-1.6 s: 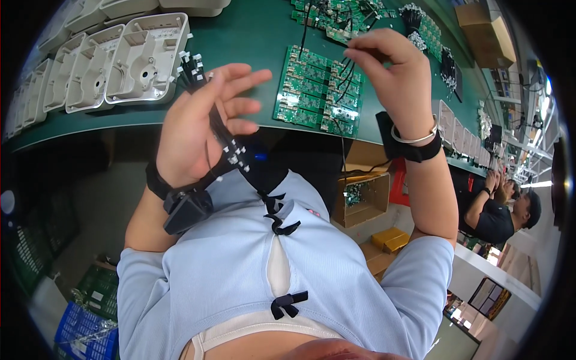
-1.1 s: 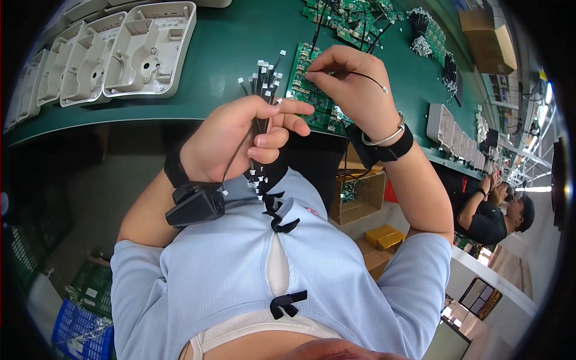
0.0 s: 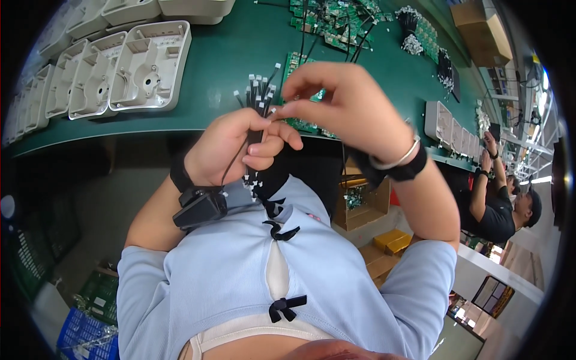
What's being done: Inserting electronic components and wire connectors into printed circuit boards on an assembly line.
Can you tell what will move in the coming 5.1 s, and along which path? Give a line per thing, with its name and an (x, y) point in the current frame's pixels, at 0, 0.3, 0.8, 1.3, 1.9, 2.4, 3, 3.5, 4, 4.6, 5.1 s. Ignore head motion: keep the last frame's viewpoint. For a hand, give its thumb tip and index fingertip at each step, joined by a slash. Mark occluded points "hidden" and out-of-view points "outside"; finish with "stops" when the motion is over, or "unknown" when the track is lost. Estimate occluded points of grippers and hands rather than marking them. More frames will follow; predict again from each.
bundle of black wires with white connectors: (255, 135) (259, 142) (265, 146) (233, 120) (241, 118) (244, 116) (232, 122) (254, 135) (257, 137) (253, 134) (258, 143)
black wire with white connectors: hidden hidden hidden (330, 83) (331, 83) (317, 67) (356, 89) (328, 92) (330, 84) (301, 60) (303, 53)
left hand: (264, 120)/(296, 124) (273, 131)/(299, 153) (280, 134)/(302, 154) (258, 104)/(269, 99) (274, 111)/(276, 105) (288, 116)/(284, 108) (276, 125)/(278, 114) (277, 132)/(294, 118) (282, 131)/(297, 119) (278, 132)/(294, 117) (285, 144)/(296, 134)
right hand: (299, 108)/(302, 100) (297, 112)/(296, 101) (296, 126)/(298, 107) (375, 84)/(385, 67) (383, 75)/(379, 48) (340, 88)/(306, 77) (320, 101)/(316, 91) (311, 99)/(307, 94) (306, 96)/(307, 91) (302, 83)/(306, 76) (311, 106)/(299, 95)

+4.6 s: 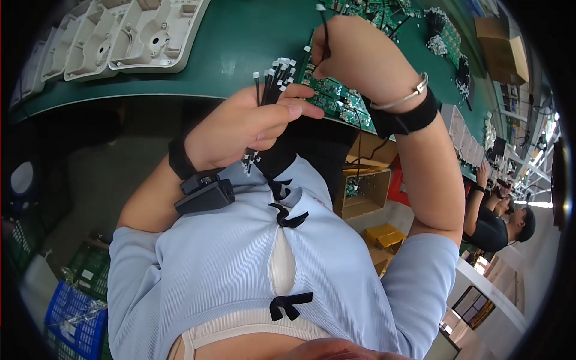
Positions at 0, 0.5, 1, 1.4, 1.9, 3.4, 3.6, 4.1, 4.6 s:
bundle of black wires with white connectors: (266, 110) (272, 120) (238, 122) (271, 122) (282, 144) (273, 146) (275, 155) (369, 46) (335, 24)
green circuit board panel: (338, 88) (338, 88) (338, 88) (338, 88) (338, 88) (343, 106) (352, 106) (484, 104) (466, 89)
black wire with white connectors: hidden hidden (392, 83) (353, 113) (325, 111) hidden hidden hidden hidden
left hand: (295, 111)/(312, 98) (302, 124)/(313, 115) (272, 122)/(282, 121) (267, 127)/(287, 97) (270, 128)/(292, 100) (269, 120)/(293, 115) (280, 122)/(303, 120) (379, 84)/(388, 67) (351, 54)/(350, 45)
right hand: (324, 64)/(329, 56) (335, 88)/(326, 74) (357, 84)/(356, 79) (322, 95)/(321, 90) (320, 91)/(321, 87) (383, 126)/(373, 115) (382, 128)/(380, 114) (483, 135)/(481, 134) (474, 107)/(473, 106)

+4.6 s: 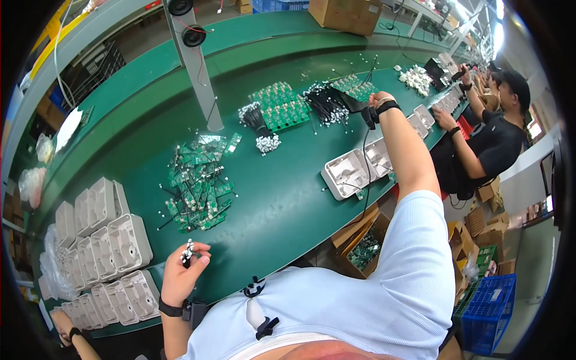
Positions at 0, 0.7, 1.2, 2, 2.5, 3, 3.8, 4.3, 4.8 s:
bundle of black wires with white connectors: (187, 256) (186, 263) (178, 268) (215, 268) (203, 254) (221, 260) (221, 258) (225, 258) (213, 254)
green circuit board panel: (284, 108) (282, 108) (298, 101) (248, 246) stops
black wire with white connectors: hidden hidden hidden hidden hidden (262, 218) (249, 201) (216, 220) (216, 220)
left hand: (207, 261)/(206, 250) (205, 266)/(205, 256) (177, 259)/(185, 260) (222, 262)/(233, 268) (209, 247)/(222, 249) (222, 244)/(238, 243) (224, 245)/(240, 243) (230, 254)/(246, 254) (217, 243)/(230, 242)
right hand: (374, 93)/(372, 93) (301, 113)/(306, 107) (333, 105)/(330, 91) (239, 259)/(225, 256) (280, 236)/(270, 231) (259, 214)/(257, 212) (254, 213)/(254, 208) (241, 240)/(235, 234) (273, 216)/(263, 215)

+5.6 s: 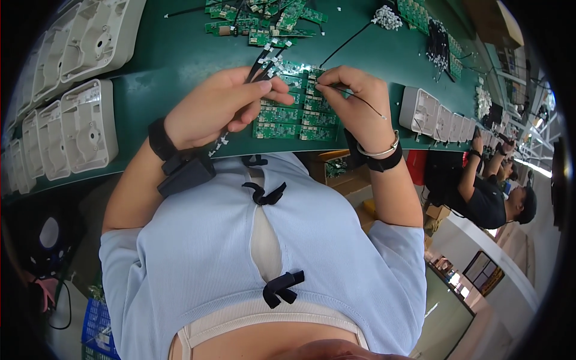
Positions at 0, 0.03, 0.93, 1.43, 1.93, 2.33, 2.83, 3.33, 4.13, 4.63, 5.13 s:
bundle of black wires with white connectors: (249, 90) (249, 90) (249, 84) (248, 92) (250, 80) (253, 90) (251, 90) (251, 94) (261, 99) (243, 83) (253, 95)
black wire with white connectors: (354, 95) (353, 95) (323, 63) (338, 58) stops
black wire with white connectors: hidden hidden hidden hidden hidden (340, 122) (336, 123) (338, 94) (343, 72) stops
black wire with white connectors: hidden hidden hidden hidden hidden hidden hidden hidden hidden (304, 105) (338, 146)
left hand: (268, 83)/(283, 90) (268, 82)/(282, 90) (269, 79)/(283, 87) (273, 88)/(285, 98) (278, 67)/(290, 77) (277, 64)/(291, 76) (274, 70)/(289, 80) (276, 72)/(289, 83) (282, 95)/(292, 107) (264, 61)/(276, 70) (277, 82)/(286, 93)
right hand: (325, 86)/(325, 81) (325, 86)/(325, 81) (324, 71)/(327, 66) (301, 96)/(295, 88) (337, 99)/(335, 90) (328, 101)/(326, 96) (324, 99)/(325, 93) (324, 92)/(326, 88) (302, 95)/(306, 82) (345, 108)/(343, 101) (325, 118)/(322, 114)

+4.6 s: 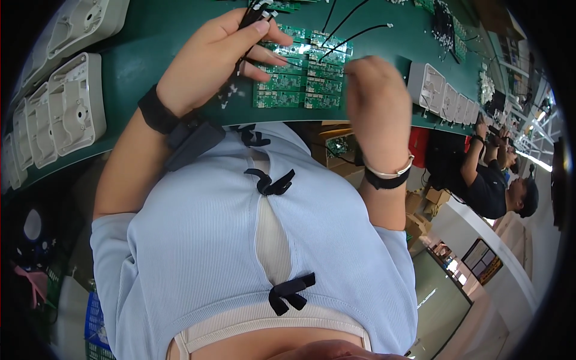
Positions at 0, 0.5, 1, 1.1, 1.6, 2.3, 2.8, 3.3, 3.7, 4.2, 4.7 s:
bundle of black wires with white connectors: (244, 47) (254, 59) (254, 62) (255, 63) (257, 62) (240, 54) (250, 56) (247, 60) (249, 63) (247, 58) (206, 58)
black wire with white connectors: (311, 70) (347, 114) (343, 84) (344, 77) (349, 56) (349, 56) (349, 56) (349, 56) hidden hidden hidden
black wire with white connectors: hidden hidden hidden hidden (290, 93) (314, 93) (343, 130) (350, 107) (345, 96) (337, 79) (337, 79)
left hand: (268, 22)/(280, 35) (281, 44)/(290, 58) (284, 49)/(292, 63) (284, 47)/(292, 61) (284, 60)/(291, 74) (269, 22)/(291, 35) (279, 43)/(293, 58) (278, 44)/(292, 57) (280, 47)/(291, 57) (276, 44)/(297, 62) (232, 22)/(249, 31)
right hand: (353, 78)/(351, 70) (331, 88)/(328, 82) (329, 77)/(328, 71) (326, 73)/(326, 69) (317, 101)/(322, 93) (359, 107)/(354, 98) (327, 103)/(328, 100) (327, 97)/(328, 91) (326, 92)/(326, 84) (321, 50)/(309, 37) (328, 29)/(316, 16)

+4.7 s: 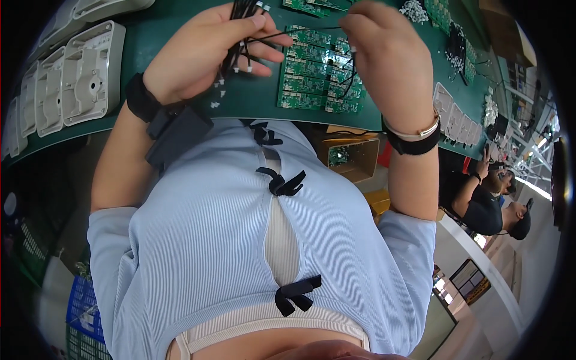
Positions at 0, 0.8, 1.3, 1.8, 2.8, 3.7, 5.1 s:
bundle of black wires with white connectors: (234, 47) (254, 65) (254, 67) (255, 70) (237, 71) (253, 76) (233, 63)
black wire with white connectors: (301, 30) (339, 21) (341, 14) hidden hidden hidden hidden
black wire with white connectors: hidden hidden hidden hidden (367, 52) (311, 37) hidden
left hand: (266, 16)/(280, 28) (279, 49)/(295, 61) (280, 50)/(295, 59) (280, 50)/(296, 61) (268, 46)/(286, 55) (279, 62)/(297, 68) (256, 46)/(276, 59)
right hand: (355, 38)/(347, 24) (316, 27)/(314, 23) (315, 26)/(316, 22) (321, 40)/(322, 31) (329, 50)/(329, 39) (310, 41)/(312, 37) (319, 67)/(319, 61)

